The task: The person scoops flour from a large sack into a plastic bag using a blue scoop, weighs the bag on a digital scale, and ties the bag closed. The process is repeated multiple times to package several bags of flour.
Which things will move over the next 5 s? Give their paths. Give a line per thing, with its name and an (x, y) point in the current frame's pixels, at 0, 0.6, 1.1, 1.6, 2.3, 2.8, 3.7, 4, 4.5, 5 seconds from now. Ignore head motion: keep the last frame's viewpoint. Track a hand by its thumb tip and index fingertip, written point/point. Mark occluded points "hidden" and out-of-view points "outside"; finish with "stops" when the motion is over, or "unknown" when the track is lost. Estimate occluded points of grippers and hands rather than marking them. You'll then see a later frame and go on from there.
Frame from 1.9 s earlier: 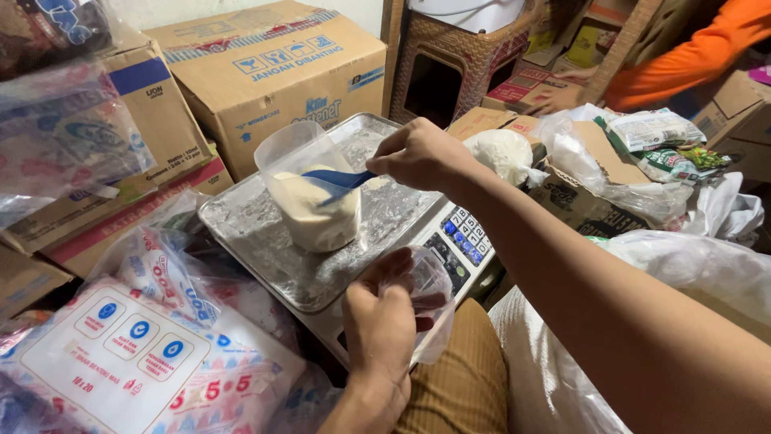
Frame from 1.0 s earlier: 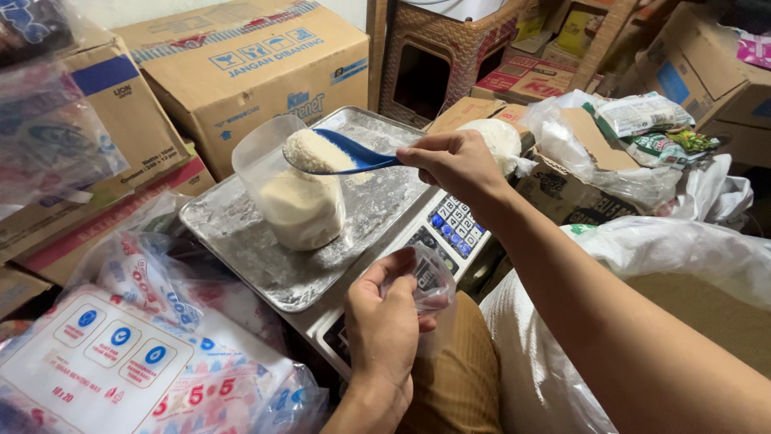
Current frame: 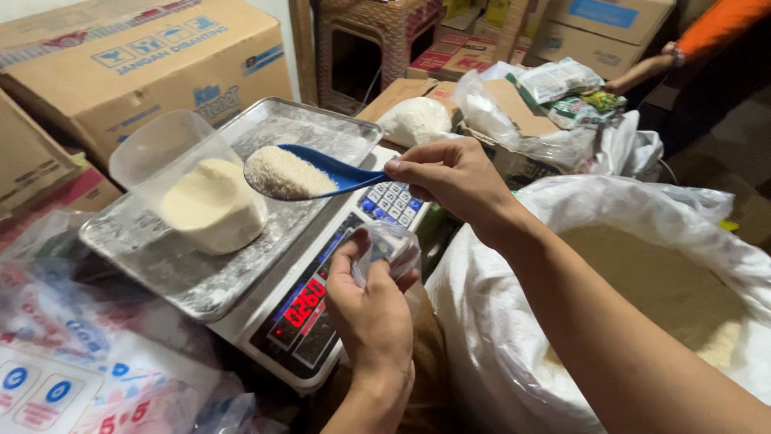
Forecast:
blue plastic scoop: (323, 175) (432, 215) (617, 288) (579, 219) (265, 137) (191, 152) (243, 140) (248, 123) (253, 127) (217, 120)
small clear plastic bag: (390, 259) (409, 278) (454, 281) (427, 268) (356, 285) (364, 283) (395, 279) (407, 279) (418, 286) (405, 287)
left hand: (376, 259)/(366, 228) (404, 288)/(388, 243) (452, 284)/(439, 250) (415, 261)/(405, 229) (320, 262)/(336, 238) (336, 252)/(349, 240) (368, 272)/(381, 242) (377, 253)/(386, 230) (381, 271)/(389, 233) (367, 265)/(377, 234)
right hand: (392, 167)/(388, 177) (516, 218)/(505, 226) (688, 332)/(681, 324) (630, 286)/(622, 280) (337, 155)/(341, 152) (228, 124)/(240, 150) (302, 127)/(312, 135) (315, 114)/(321, 128) (315, 114)/(323, 127) (277, 116)/(285, 116)

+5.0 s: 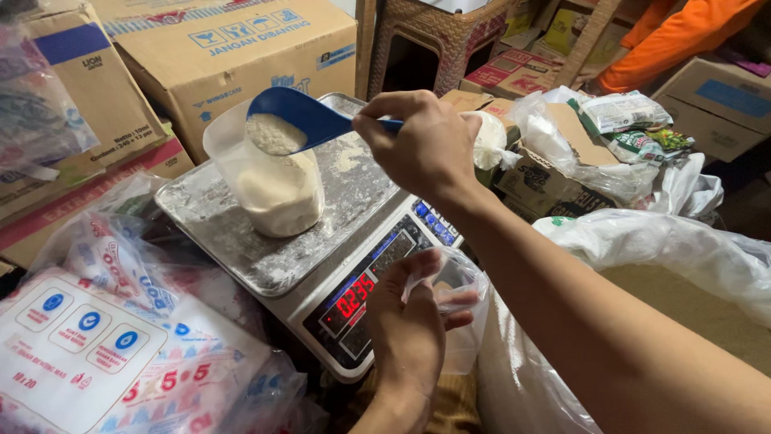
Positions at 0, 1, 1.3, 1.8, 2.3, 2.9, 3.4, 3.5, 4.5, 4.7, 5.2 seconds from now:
blue plastic scoop: (304, 121) (318, 120) (322, 125) (330, 145) (400, 189) (665, 324) (618, 366) (606, 362) hidden hidden hidden
small clear plastic bag: (458, 307) (472, 316) (473, 315) (480, 322) (456, 296) (480, 319) (474, 346) (467, 349) (226, 239) (157, 209) (158, 224)
left hand: (424, 280)/(435, 250) (438, 284)/(453, 259) (434, 281)/(449, 256) (446, 302)/(460, 265) (435, 283)/(440, 252) (458, 295)/(467, 272) (450, 315)/(459, 291) (441, 316)/(451, 291) (165, 222)/(180, 177) (91, 191)/(127, 153) (148, 191)/(155, 175)
right hand: (360, 124)/(365, 124) (390, 131)/(387, 139) (394, 135)/(391, 141) (405, 157)/(401, 167) (480, 201)/(473, 213) (758, 383)/(744, 381) (676, 411)/(664, 380) (651, 399)/(645, 374) (316, 206)/(304, 143) (296, 198)/(301, 174) (286, 172)/(301, 173)

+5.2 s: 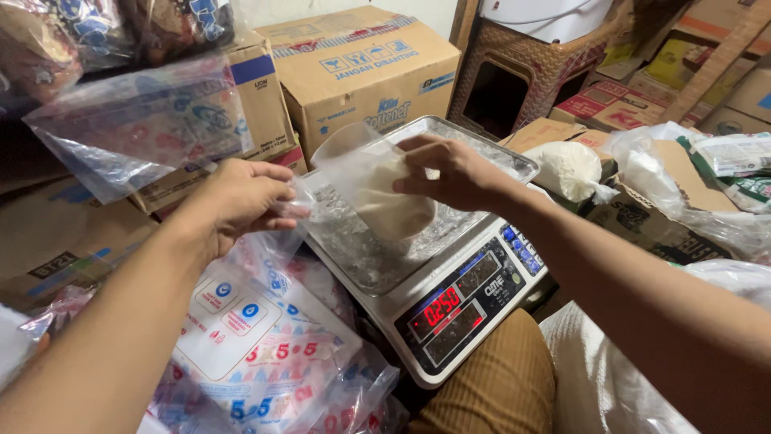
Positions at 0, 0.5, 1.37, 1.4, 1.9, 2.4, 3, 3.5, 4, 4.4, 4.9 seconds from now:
clear plastic measuring container: (376, 183) (402, 154) (406, 53) (407, 53) (440, 77) (608, 150) outside (711, 384) (702, 376) (707, 401) (723, 423)
small clear plastic bag: (289, 219) (320, 216) (362, 175) (363, 175) (403, 179) (470, 208) (599, 319) (578, 399) (579, 405) (585, 413) (581, 409)
left hand: (289, 191)/(292, 178) (338, 165)/(347, 175) (340, 114)/(367, 103) (340, 118)/(372, 101) (381, 128)/(387, 98) (458, 154)/(473, 119) (578, 276)/(599, 230) (558, 379)/(580, 324) (557, 400)/(578, 349) (565, 407)/(583, 362) (562, 394)/(578, 344)
right hand: (399, 187)/(410, 189) (403, 128)/(401, 134) (391, 80)/(363, 67) (390, 80)/(361, 67) (411, 88)/(382, 56) (637, 146)/(679, 137) outside/(766, 397) (674, 378)/(679, 338) (661, 354)/outside (687, 377)/(677, 368) (770, 418)/(733, 417)

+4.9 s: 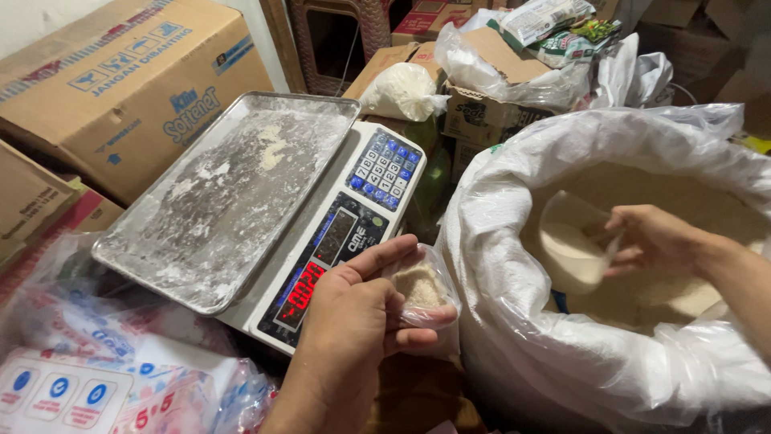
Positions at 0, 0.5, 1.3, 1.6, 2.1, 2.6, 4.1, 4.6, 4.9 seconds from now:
clear plastic measuring container: (578, 244) (563, 139) (200, 164) stops
small clear plastic bag: (425, 295) (408, 282) (376, 274) (374, 260) (402, 273) (390, 272) (388, 332) (402, 375) (409, 391)
left hand: (397, 293)/(414, 240) (383, 284)/(394, 237) (345, 288)/(364, 248) (364, 256)/(348, 230) (398, 283)/(390, 285) (363, 246)/(350, 246) (433, 299)/(436, 282) (439, 342)/(429, 314) (417, 297)/(442, 308)
right hand: (606, 222)/(590, 234) (596, 80)/(550, 109) (253, 124)/(257, 128) (392, 260)/(383, 250) (400, 244)/(381, 228) (434, 212)/(415, 172) (388, 352)/(373, 374) (392, 311)/(388, 362) (384, 305)/(368, 263)

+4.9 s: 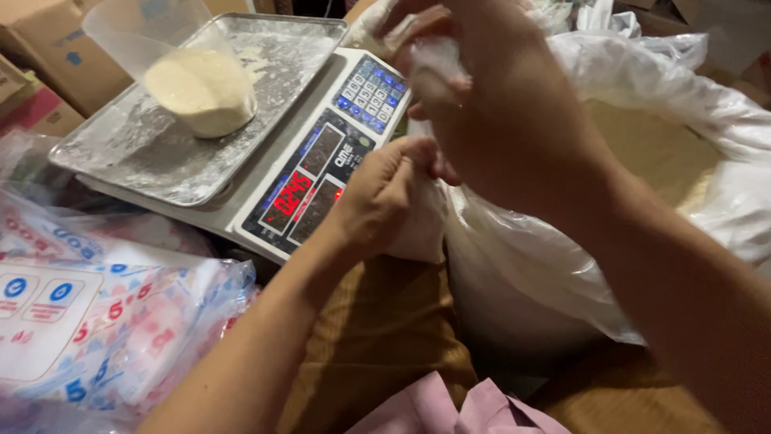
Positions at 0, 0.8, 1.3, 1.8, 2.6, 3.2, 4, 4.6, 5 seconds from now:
small clear plastic bag: (419, 211) (464, 235) (433, 128) (382, 251) (395, 253) (378, 248) (385, 254) (407, 236) (420, 217)
left hand: (424, 144)/(446, 163) (528, 155)/(514, 147) (406, 97)/(403, 102) (380, 207)/(386, 185) (377, 206)/(378, 201) (354, 194)/(335, 173) (373, 184)/(372, 191) (399, 202)/(392, 172) (413, 174)/(428, 157)
right hand: (418, 58)/(404, 17) (561, 142)/(512, 139) (397, 131)/(385, 137) (401, 185)/(386, 190) (384, 198)/(383, 189) (382, 208)/(364, 202) (397, 218)/(390, 200) (407, 190)/(407, 190) (421, 131)/(432, 170)

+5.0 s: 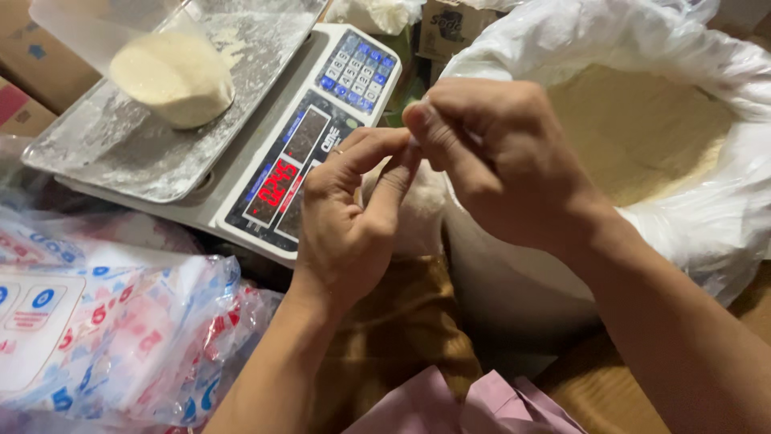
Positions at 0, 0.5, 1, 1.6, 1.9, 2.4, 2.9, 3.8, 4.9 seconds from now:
small clear plastic bag: (417, 207) (582, 162) (749, 230) hidden hidden hidden hidden hidden hidden
small clear plastic bag: hidden hidden hidden hidden hidden hidden hidden (161, 253) (490, 80)
left hand: (407, 159)/(422, 138) (606, 25)/(628, 13) outside/(767, 61) outside outside/(589, 46) (261, 127)/(264, 104) (151, 296)/(96, 288) (49, 188)/(31, 217) (493, 13)/(477, 46)
right hand: (412, 109)/(428, 153) outside/(609, 23) outside/(714, 229) outside outside (545, 66)/(526, 71) (340, 86)/(330, 94) (181, 228)/(193, 221) (484, 67)/(502, 70)

